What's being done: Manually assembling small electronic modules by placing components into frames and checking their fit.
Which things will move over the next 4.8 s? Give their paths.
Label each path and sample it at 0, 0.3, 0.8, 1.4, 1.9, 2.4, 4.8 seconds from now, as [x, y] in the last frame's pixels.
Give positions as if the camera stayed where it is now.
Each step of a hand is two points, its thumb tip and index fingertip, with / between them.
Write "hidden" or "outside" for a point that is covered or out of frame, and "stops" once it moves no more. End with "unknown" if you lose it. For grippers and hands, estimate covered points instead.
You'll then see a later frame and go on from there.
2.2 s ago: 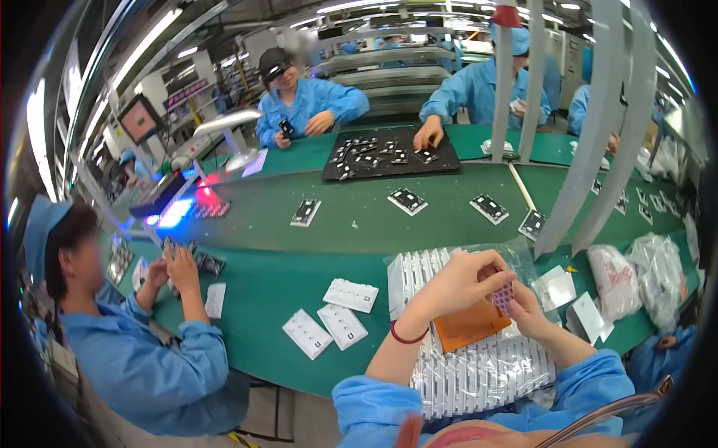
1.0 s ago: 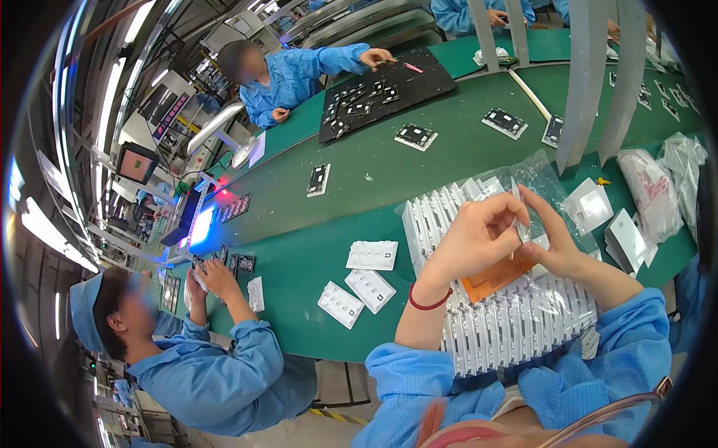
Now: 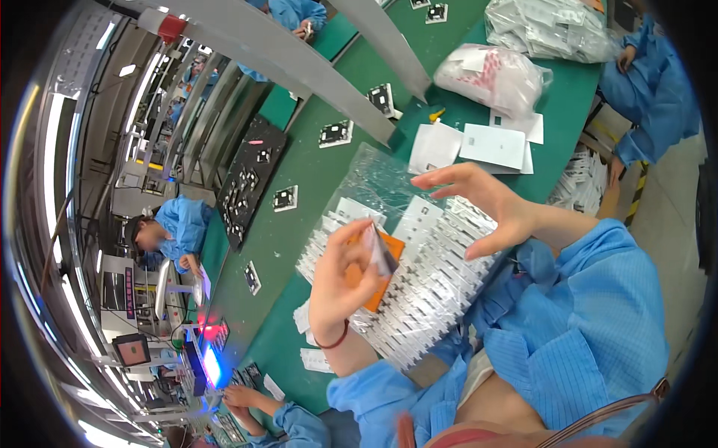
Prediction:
dark gray adhesive faceplate film: [383, 253] [458, 206] [495, 193] [560, 127] [548, 138] [524, 148] [462, 210]
white backing paper: [375, 249] [451, 207] [483, 193] [414, 117] [435, 143] stops
left hand: [374, 264]/[363, 219] [443, 219]/[434, 156] [468, 210]/[467, 140] [391, 139]/[380, 128] [339, 354]/[77, 221] outside unknown
right hand: [469, 266]/[430, 179] [480, 247]/[445, 143] [510, 216]/[473, 130] [595, 144]/[595, 83] [574, 151]/[586, 94] [548, 149]/[553, 96] [491, 220]/[485, 126]

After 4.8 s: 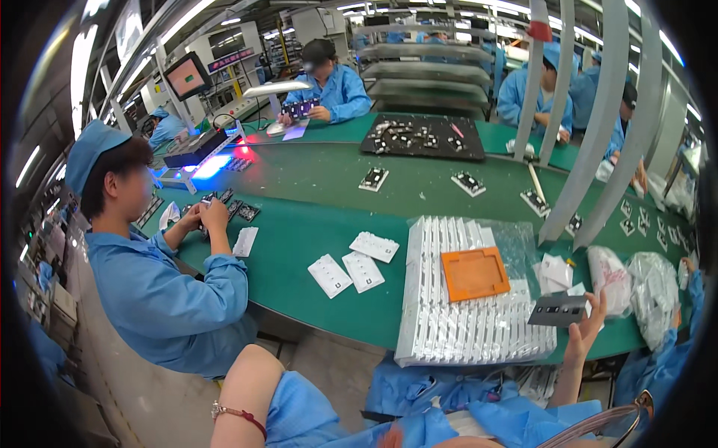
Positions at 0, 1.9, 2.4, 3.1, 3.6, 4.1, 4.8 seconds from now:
dark gray adhesive faceplate film: [558, 310] [537, 308] [546, 314] [517, 284] [481, 265] [478, 274] [479, 274]
right hand: [573, 325]/[603, 289] [541, 336]/[571, 277] [541, 342]/[576, 285] [522, 313]/[539, 266] [496, 287]/[497, 240] [503, 290]/[495, 248] [503, 293]/[498, 262]

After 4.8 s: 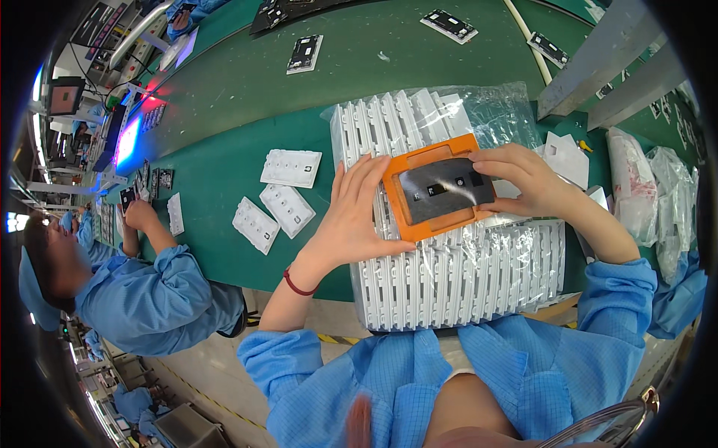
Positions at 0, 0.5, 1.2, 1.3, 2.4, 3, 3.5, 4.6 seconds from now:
right hand: [488, 209]/[476, 171] [486, 208]/[468, 168] [489, 220]/[472, 133] [491, 211]/[477, 121] [474, 168]/[464, 158] [470, 169]/[460, 159] [474, 171]/[465, 160] [499, 164]/[481, 137]

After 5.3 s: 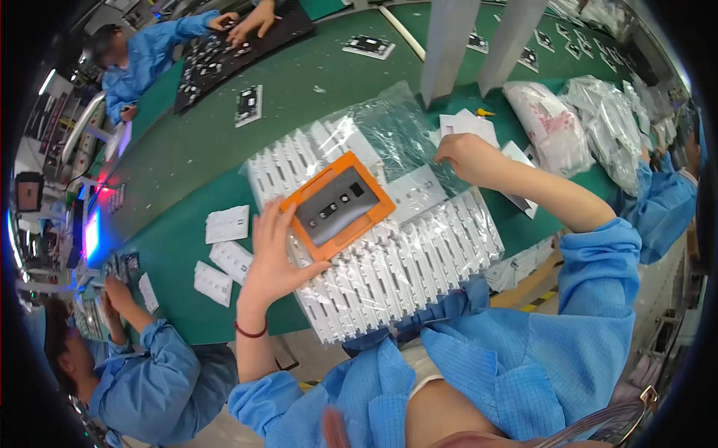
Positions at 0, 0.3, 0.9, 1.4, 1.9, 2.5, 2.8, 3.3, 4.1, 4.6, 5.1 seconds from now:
white plastic module frame: [413, 193] [419, 203] [414, 179] [407, 178] [470, 146] [399, 248] [399, 247] [358, 298] [298, 251] [321, 225] [320, 223]
left hand: [324, 270]/[290, 207] [332, 274]/[296, 219] [301, 262]/[287, 234] [302, 263]/[294, 243] [353, 274]/[336, 227] [427, 287]/[377, 202] [424, 305]/[375, 212] [376, 302]/[362, 192] [330, 272]/[273, 214] [338, 267]/[290, 205] [353, 263]/[294, 205]
right hand: [446, 163]/[433, 163] [419, 205]/[407, 190] [418, 186]/[407, 158] [422, 199]/[405, 153] [468, 175]/[450, 88] [441, 308]/[415, 145] [445, 287]/[403, 148] [428, 168]/[367, 272] [380, 241]/[335, 180] [375, 214]/[337, 181] [376, 210]/[334, 181]

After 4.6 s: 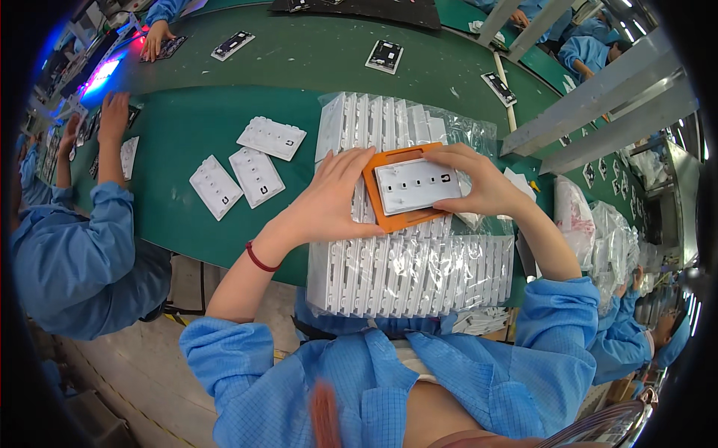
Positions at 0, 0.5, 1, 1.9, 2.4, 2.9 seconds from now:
right hand: [441, 206]/[428, 156] [445, 202]/[426, 155] [445, 203]/[425, 157] [433, 208]/[412, 164] [433, 201]/[407, 164] [429, 191]/[398, 153]

